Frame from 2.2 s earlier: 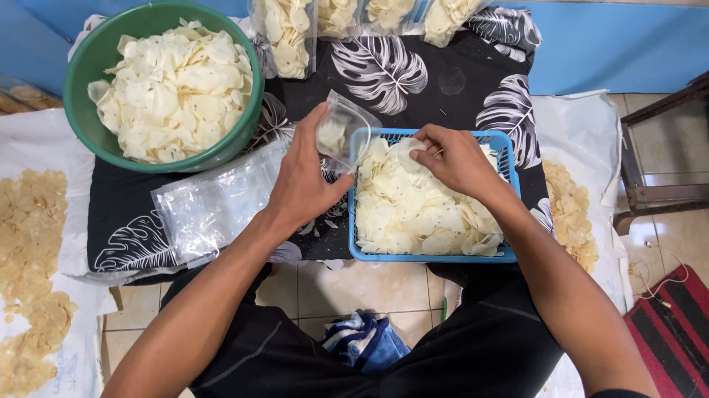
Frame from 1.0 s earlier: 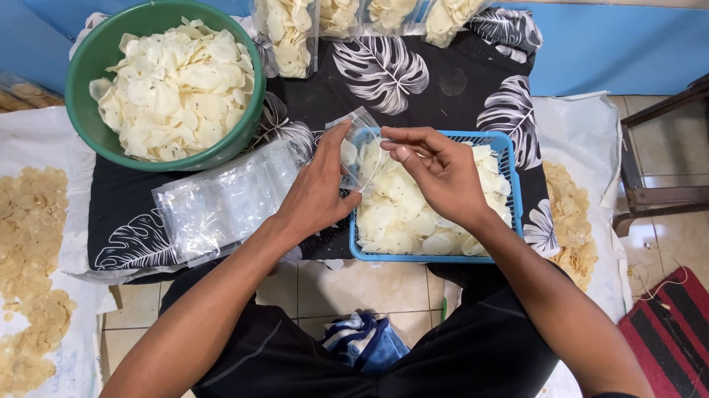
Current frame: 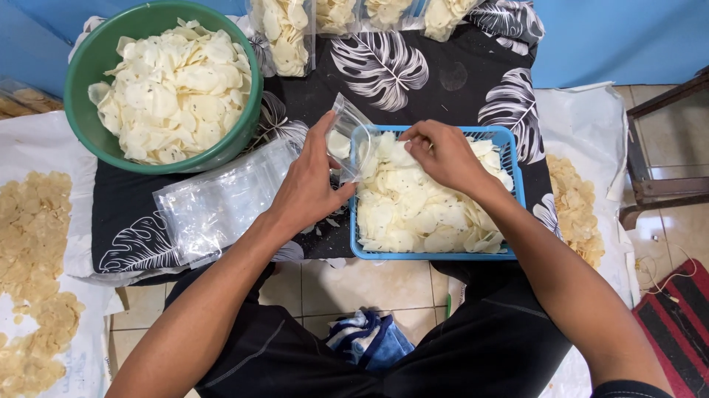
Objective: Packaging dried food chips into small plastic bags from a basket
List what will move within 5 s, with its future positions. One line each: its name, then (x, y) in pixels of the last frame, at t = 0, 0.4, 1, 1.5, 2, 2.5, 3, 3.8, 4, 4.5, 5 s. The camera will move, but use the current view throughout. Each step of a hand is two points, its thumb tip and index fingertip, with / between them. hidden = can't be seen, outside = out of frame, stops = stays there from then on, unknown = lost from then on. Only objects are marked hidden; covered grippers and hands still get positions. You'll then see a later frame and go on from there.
pale dried chip: hidden (402, 148) (372, 135) hidden hidden hidden hidden hidden hidden hidden hidden
pale dried chip: hidden hidden hidden hidden hidden hidden (407, 143) (383, 137) (367, 151) hidden hidden
left hand: (347, 183)/(330, 114) (347, 182)/(332, 114) (348, 186)/(339, 119) (350, 188)/(337, 119) (351, 185)/(336, 120) (353, 187)/(337, 120) stops
right hand: (411, 148)/(405, 140) (414, 140)/(410, 137) (389, 135)/(385, 119) (407, 155)/(402, 151) (419, 159)/(417, 145) (410, 184)/(403, 171) (409, 150)/(408, 140) (378, 146)/(380, 138) (365, 154)/(364, 138) (415, 160)/(413, 147) (400, 146)/(403, 133)

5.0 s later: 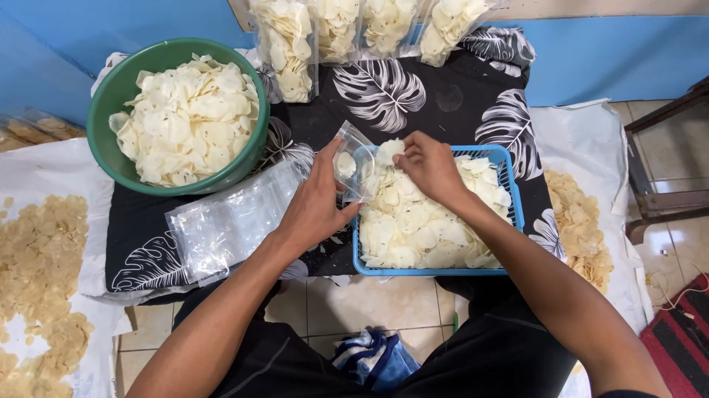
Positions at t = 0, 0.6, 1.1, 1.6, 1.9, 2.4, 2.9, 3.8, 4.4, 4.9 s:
small clear plastic bag: (354, 161) (354, 164) (354, 165) (328, 147) (343, 162) (351, 166) (353, 167) (326, 147) (341, 160) (341, 159)
pale dried chip: hidden hidden hidden hidden hidden (393, 153) (376, 173) hidden hidden hidden
left hand: (355, 204)/(340, 141) (355, 205)/(340, 143) (353, 205)/(339, 143) (340, 184)/(302, 126) (351, 199)/(323, 143) (356, 206)/(334, 145) (355, 208)/(337, 148) (340, 185)/(304, 128) (348, 196)/(322, 141) (349, 195)/(322, 140)
right hand: (398, 160)/(401, 147) (377, 173)/(386, 160) (400, 147)/(395, 139) (432, 199)/(429, 186) (427, 189)/(422, 177) (404, 155)/(404, 159) (385, 161)/(387, 163) (458, 163)/(463, 159) (433, 182)/(454, 179) (428, 167)/(423, 161)

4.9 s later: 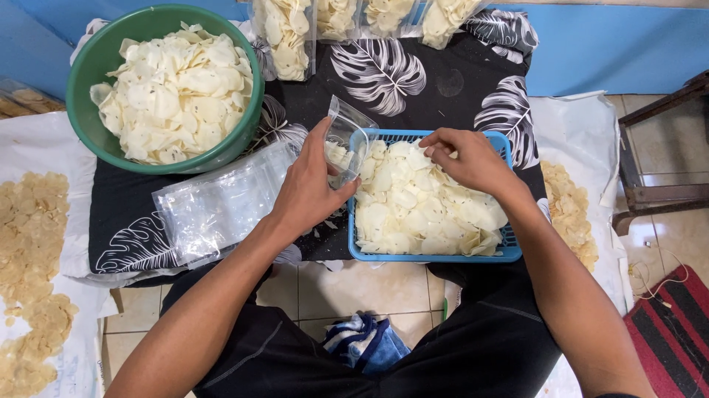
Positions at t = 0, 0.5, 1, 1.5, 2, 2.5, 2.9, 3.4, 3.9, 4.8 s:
small clear plastic bag: (346, 142) (350, 142) (349, 142) (351, 143) (350, 143) (354, 143) (328, 130) (350, 148) (354, 146) (357, 152)
pale dried chip: hidden hidden hidden hidden hidden hidden hidden hidden (406, 159) (365, 166)
left hand: (352, 178)/(327, 120) (354, 181)/(329, 122) (353, 178)/(330, 119) (354, 182)/(332, 122) (354, 178)/(333, 117) (359, 184)/(340, 120) (341, 161)/(304, 109) (355, 186)/(332, 124) (358, 187)/(338, 124) (356, 193)/(343, 128)
right hand: (433, 153)/(428, 147) (401, 177)/(401, 172) (432, 156)/(424, 138) (426, 171)/(417, 143) (429, 157)/(426, 149) (379, 120)/(374, 101) (437, 125)/(436, 123) (423, 173)/(420, 158) (398, 168)/(403, 164) (389, 134)/(377, 140)

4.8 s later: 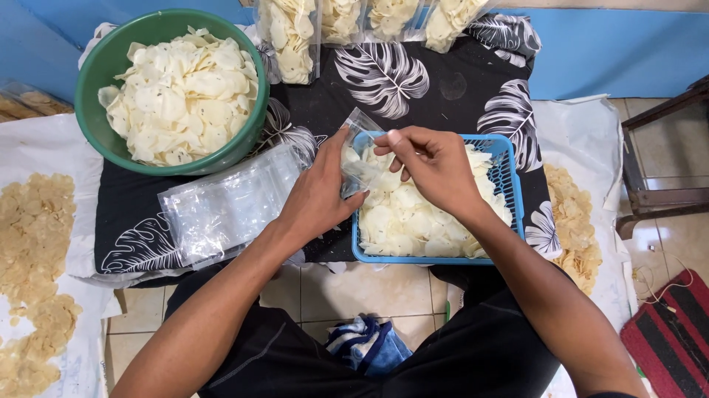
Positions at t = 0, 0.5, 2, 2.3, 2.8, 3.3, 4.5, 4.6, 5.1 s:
small clear plastic bag: (360, 154) (331, 137) (322, 164) (336, 171) (344, 173) (345, 174) (329, 165) (332, 167) (341, 172)
pale dried chip: hidden hidden hidden (404, 147) (368, 156) hidden hidden hidden hidden
pale dried chip: hidden hidden hidden hidden hidden hidden (403, 180) (403, 180) (357, 164)
left hand: (358, 194)/(346, 130) (344, 178)/(309, 112) (342, 191)/(291, 140) (357, 200)/(314, 148) (356, 207)/(322, 155) (356, 205)/(322, 158) (349, 197)/(307, 149) (350, 197)/(307, 148) (358, 207)/(322, 156)
right hand: (391, 137)/(380, 142) (416, 140)/(416, 137) (422, 173)/(420, 159) (413, 144)/(416, 137) (383, 162)/(383, 158) (387, 153)/(381, 158) (402, 191)/(403, 178) (402, 188)/(402, 179) (365, 163)/(363, 156)

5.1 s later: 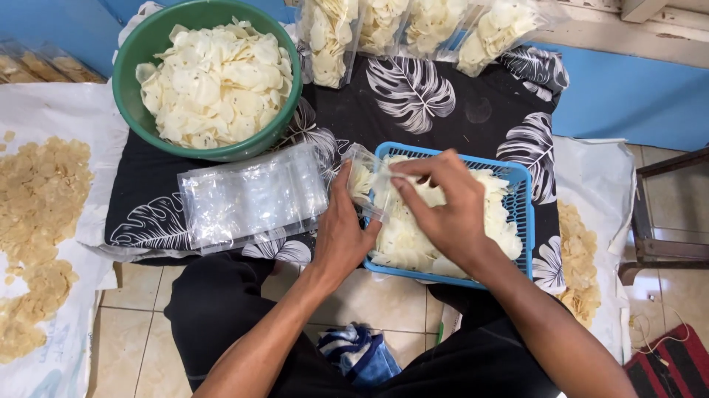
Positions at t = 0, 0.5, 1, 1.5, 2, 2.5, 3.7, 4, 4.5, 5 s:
small clear plastic bag: (366, 181) (367, 183) (340, 170) (360, 174) (363, 174) (367, 175) (339, 163) (346, 166) (350, 169) (355, 171)
pale dried chip: (388, 177) (372, 198) (345, 181) hidden hidden hidden hidden hidden hidden hidden
left hand: (376, 218)/(349, 164) (375, 217)/(348, 163) (356, 204)/(312, 150) (374, 212)/(341, 161) (374, 211)/(344, 160) (376, 213)/(348, 162) (363, 194)/(311, 150) (367, 193)/(322, 147) (368, 194)/(326, 149) (371, 200)/(332, 155)
right hand: (395, 176)/(395, 170) (398, 178)/(390, 177) (433, 175)/(430, 167) (422, 179)/(415, 173) (418, 191)/(411, 180) (429, 154)/(434, 140) (391, 276)/(376, 193) (412, 266)/(385, 201) (422, 200)/(416, 182) (440, 270)/(407, 199)

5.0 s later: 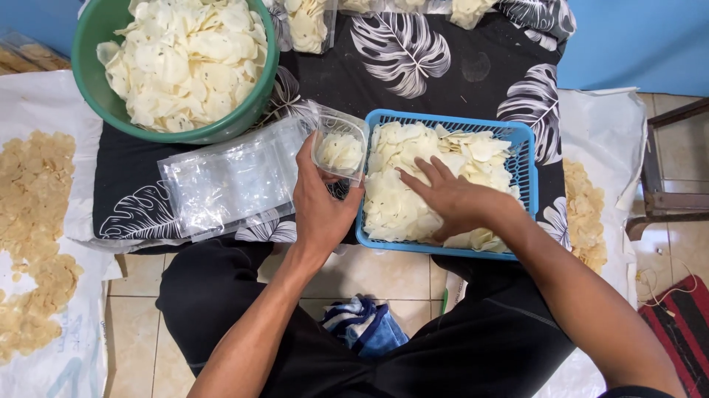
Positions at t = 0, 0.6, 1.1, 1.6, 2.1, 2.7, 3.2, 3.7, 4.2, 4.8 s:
small clear plastic bag: (339, 145) (341, 143) (344, 146) (346, 147) (350, 149) (357, 156) (319, 135) (345, 145) (347, 148) (352, 148)
left hand: (359, 176)/(313, 130) (361, 178)/(315, 128) (360, 179)/(319, 129) (361, 182)/(322, 131) (360, 186)/(326, 133) (362, 191)/(332, 133) (348, 163)/(290, 122) (363, 183)/(325, 135) (362, 185)/(328, 138) (363, 188)/(333, 137)
right hand: (437, 243)/(400, 171) (432, 177)/(424, 140) (432, 137)/(438, 121) (429, 157)/(424, 147) (415, 146)/(415, 136) (378, 158)/(373, 144) (437, 127)/(436, 117) (443, 160)/(447, 151) (445, 170)/(445, 157) (444, 165)/(441, 150)

